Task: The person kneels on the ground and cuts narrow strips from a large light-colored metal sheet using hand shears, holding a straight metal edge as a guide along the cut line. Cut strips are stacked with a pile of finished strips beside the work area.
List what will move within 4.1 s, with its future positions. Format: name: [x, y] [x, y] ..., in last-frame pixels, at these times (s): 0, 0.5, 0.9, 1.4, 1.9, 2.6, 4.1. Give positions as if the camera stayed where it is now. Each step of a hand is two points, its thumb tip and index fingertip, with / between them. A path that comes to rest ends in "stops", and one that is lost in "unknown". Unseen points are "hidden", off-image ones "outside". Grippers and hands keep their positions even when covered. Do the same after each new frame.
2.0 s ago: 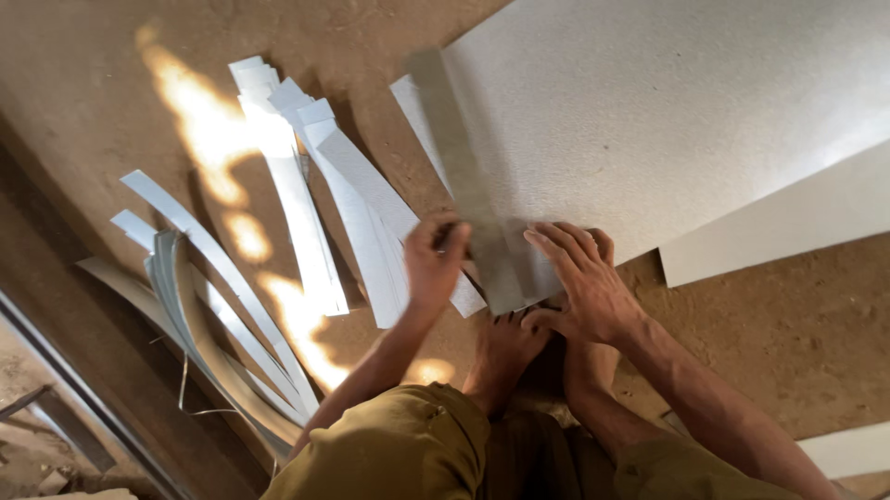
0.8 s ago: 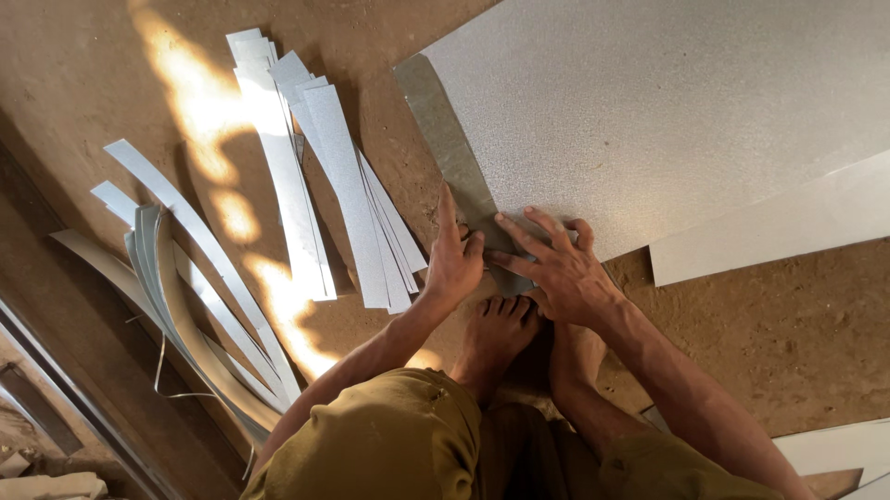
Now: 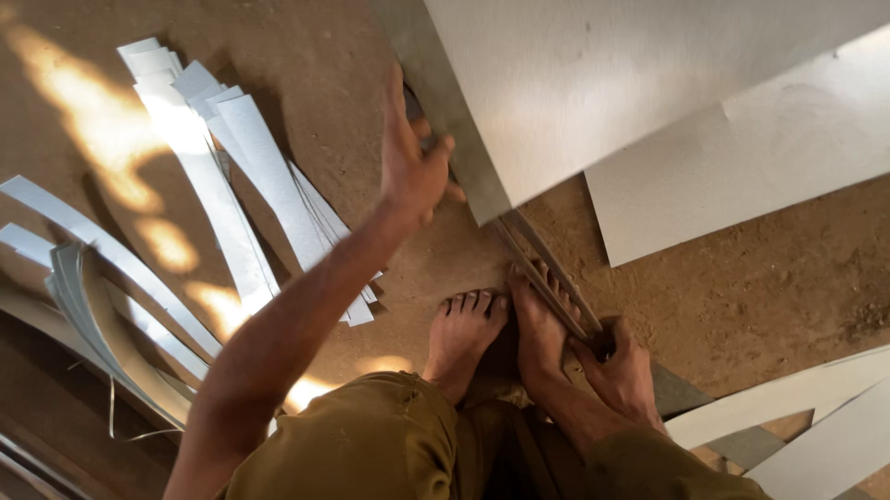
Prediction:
dark metal guide strip: [438, 94] [439, 68] [448, 64] [440, 53] [434, 70] [433, 88] [430, 79]
large light metal sheet: [640, 56] [592, 56] [614, 50] [613, 39] [620, 36] [617, 55] [654, 31]
long hand shears: [503, 222] [551, 259] [542, 227] [537, 219] [518, 204] [503, 183] [483, 123]
left hand: [443, 147]/[382, 64] [437, 73]/outside [443, 81]/outside [442, 83]/outside [451, 128]/[389, 55] [456, 152]/[396, 91] [428, 106]/[370, 58]
right hand: [567, 342]/[591, 329] [521, 293]/[539, 268] [519, 288]/[532, 273] [521, 290]/[531, 277] [581, 357]/[582, 346] [574, 337]/[581, 342] [558, 276]/[576, 279]

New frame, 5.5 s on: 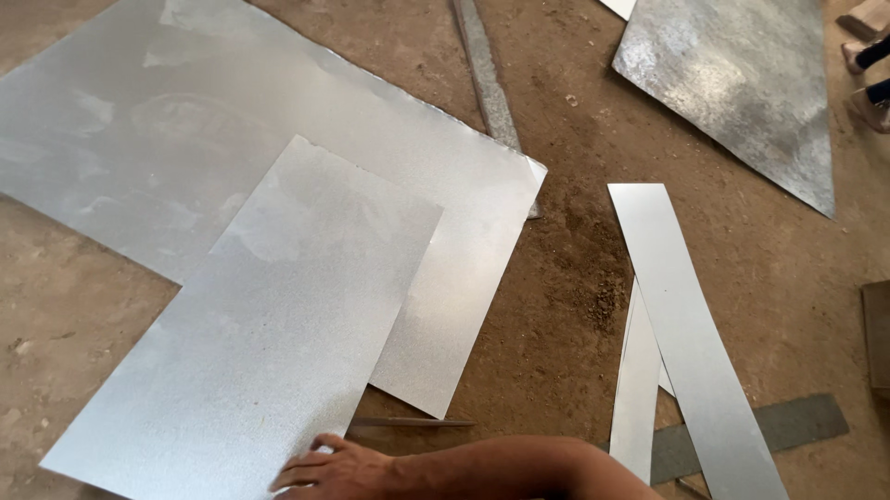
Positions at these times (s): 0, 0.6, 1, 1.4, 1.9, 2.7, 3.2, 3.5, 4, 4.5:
dark metal guide strip: hidden [197, 484] [180, 473] [179, 479] [179, 485] [219, 462] [224, 458] [218, 461] [200, 430] [217, 391]
large light metal sheet: [264, 333] [270, 320] [271, 316] [271, 315] [270, 313] [317, 295] [313, 297] [316, 302] [321, 289] [325, 285]
long hand shears: [389, 422] [389, 422] [389, 422] [389, 422] [389, 422] [389, 422] [389, 422] [389, 422] [387, 442] [314, 447]
left hand: [385, 497]/[308, 453] [353, 478]/[308, 461] [332, 465]/[302, 455] [318, 463]/[291, 461] [326, 470]/[296, 461] [279, 486]/[198, 487] [289, 491]/[214, 491] [274, 484]/[196, 483] [263, 465]/[183, 458] [237, 415]/[152, 398]
right hand: outside outside outside outside outside outside/[309, 490] outside/[315, 496] outside/[319, 495] [470, 447]/[460, 414] [460, 492]/[468, 460]

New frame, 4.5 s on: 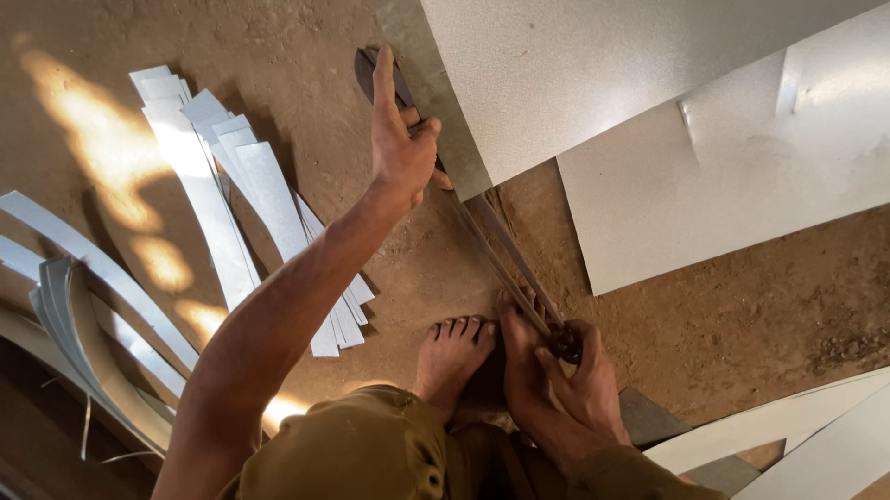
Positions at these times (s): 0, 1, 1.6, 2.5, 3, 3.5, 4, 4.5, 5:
dark metal guide strip: [431, 86] [443, 88] [445, 94] [435, 110] [436, 131] [446, 160] [431, 125] [443, 158] [406, 151]
large light metal sheet: [619, 56] [612, 65] [611, 72] [610, 72] [606, 89] [595, 94] [595, 92] [605, 103] [619, 81]
long hand shears: [466, 208] [541, 286] [532, 248] [515, 228] [503, 226] [496, 211] [498, 201] [483, 185] [478, 188]
cut light metal strip: hidden hidden hidden hidden hidden hidden [514, 264] [530, 293] [481, 285]
left hand: [431, 126]/[377, 42] [440, 99]/[383, 19] [438, 120]/[392, 33] [453, 174]/[401, 110] [464, 202]/[409, 144] [470, 221]/[414, 163] [427, 137]/[374, 89] [433, 155]/[379, 109] [402, 162]/[343, 114]
right hand: [544, 345]/[568, 329] [510, 323]/[524, 294] [507, 320]/[514, 298] [546, 352]/[551, 345] [572, 382]/[581, 371] [563, 371]/[571, 352] [565, 357]/[573, 361] [570, 347]/[569, 331] [558, 336]/[578, 341]

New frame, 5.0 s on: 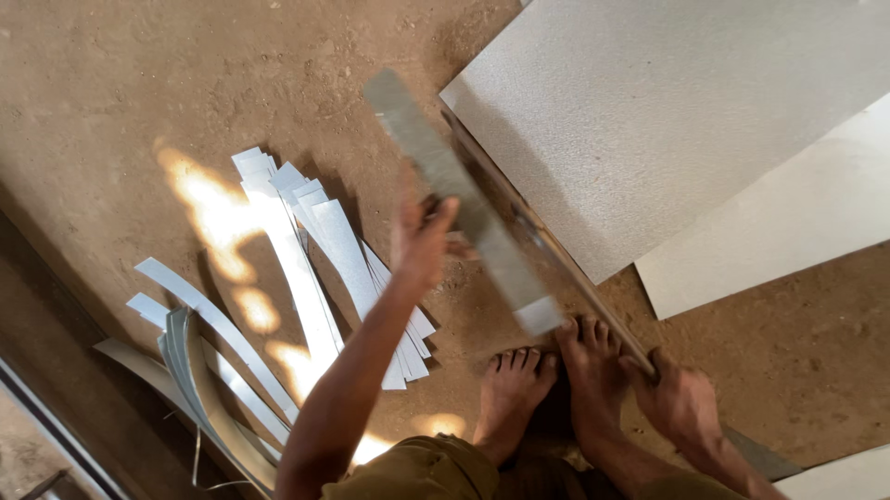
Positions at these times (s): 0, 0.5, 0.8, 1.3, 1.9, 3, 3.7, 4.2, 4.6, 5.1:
dark metal guide strip: [456, 192] [365, 249] [361, 249] [449, 219] [447, 193] [439, 198] [473, 140] [479, 143] [469, 137] [463, 155]
large light metal sheet: [661, 104] [682, 79] [659, 88] [638, 119] [642, 117] [606, 123] [618, 90] [629, 96] [629, 97] [627, 104]
long hand shears: [528, 219] [634, 385] [634, 385] [634, 385] hidden [585, 310] [594, 302] [582, 280] [574, 275] [563, 267]
cut light metal strip: [537, 314] [396, 369] [392, 375] [358, 281] stops
left hand: [453, 202]/[398, 165] [390, 274]/[339, 254] [383, 274]/[341, 258] [459, 227]/[402, 180] [469, 237]/[420, 188] [467, 257]/[417, 205] [473, 156]/[413, 97] [476, 164]/[422, 106] [476, 167]/[419, 115] [489, 209]/[434, 162]
right hand: [627, 365]/[650, 371] [629, 250]/[623, 264] [566, 265]/[554, 272] [521, 351]/[514, 243] [507, 314]/[491, 271] [614, 360]/[638, 329] [585, 353]/[599, 341] [594, 350]/[599, 344] [563, 338]/[589, 321] [648, 415]/[651, 408]

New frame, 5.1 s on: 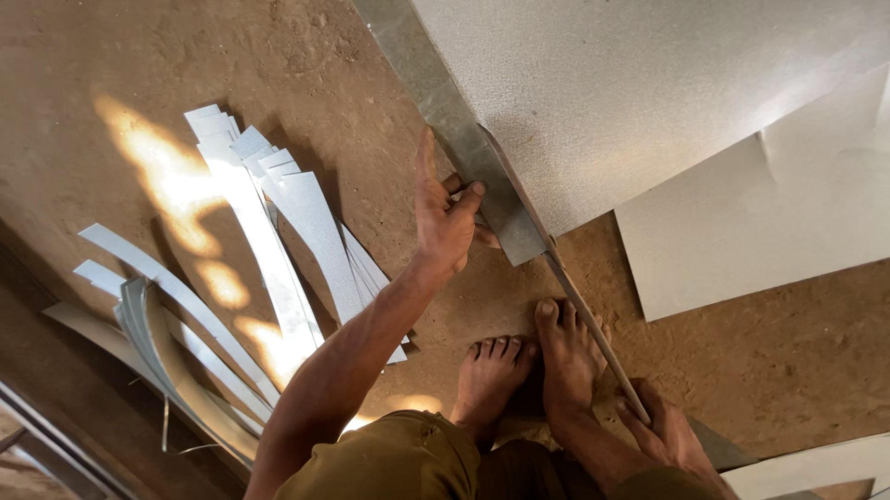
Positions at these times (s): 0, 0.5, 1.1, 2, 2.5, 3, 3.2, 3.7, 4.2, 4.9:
dark metal guide strip: [453, 128] [461, 163] [444, 124] [458, 155] [385, 163] [327, 222] [324, 221] [414, 198] [425, 171] [428, 172]
large light metal sheet: [640, 83] [628, 105] [627, 103] [636, 102] [657, 94] [657, 90] [653, 94] [613, 129] [628, 112] [632, 105]
long hand shears: [551, 253] [534, 241] [543, 232] [509, 177] [494, 179] [479, 195] stops
cut light metal strip: hidden hidden [526, 269] [549, 315] [464, 340] [363, 374] [362, 374] [325, 293] stops
left hand: [478, 190]/[420, 133] [489, 224]/[435, 167] [459, 165]/[405, 114] [474, 194]/[418, 148] [402, 218]/[370, 184] [362, 277]/[306, 249] [364, 275]/[312, 249] [426, 242]/[389, 202] [445, 217]/[392, 166] [455, 232]/[400, 173]
right hand: [620, 404]/[623, 395] [607, 393]/[616, 371] [611, 386]/[627, 392] [603, 333]/[603, 335] [579, 320]/[599, 325] [606, 234]/[598, 252] [578, 234]/[565, 252] [486, 333]/[487, 258] [493, 303]/[470, 263] [494, 302]/[474, 264]

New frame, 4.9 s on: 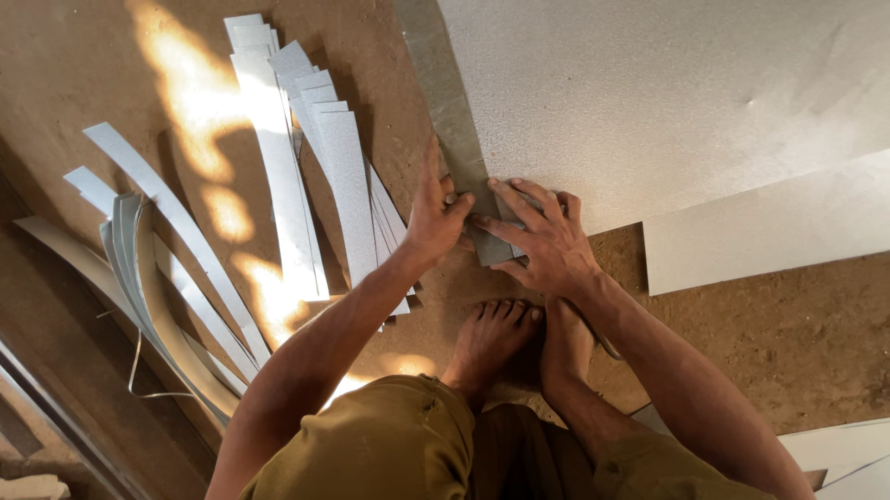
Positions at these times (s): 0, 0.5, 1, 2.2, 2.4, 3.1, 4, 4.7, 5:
dark metal guide strip: [455, 128] [461, 144] [440, 131] [477, 75] [498, 55] [479, 43] [488, 67] [487, 91] [481, 85]
large light metal sheet: [661, 86] [652, 106] [576, 51] [655, 34] [681, 36] [637, 17] [655, 44] [645, 65] [643, 60]
long hand shears: [606, 344] [575, 289] [567, 278] [533, 230] [517, 205] [565, 263] [552, 227] [541, 209] [537, 211]
left hand: [473, 191]/[429, 123] [479, 213]/[433, 158] [456, 187]/[418, 146] [494, 152]/[448, 68] [492, 85]/outside outside/[463, 6] [474, 68]/outside [479, 104]/[419, 32] [477, 123]/[425, 47]
right hand: [499, 269]/[485, 228] [589, 330]/[616, 304] [574, 324]/[602, 295] [579, 331]/[606, 312] [584, 355]/[605, 356] [596, 425]/[591, 417] [596, 395]/[602, 384] [595, 383]/[601, 368] [585, 378]/[591, 390]

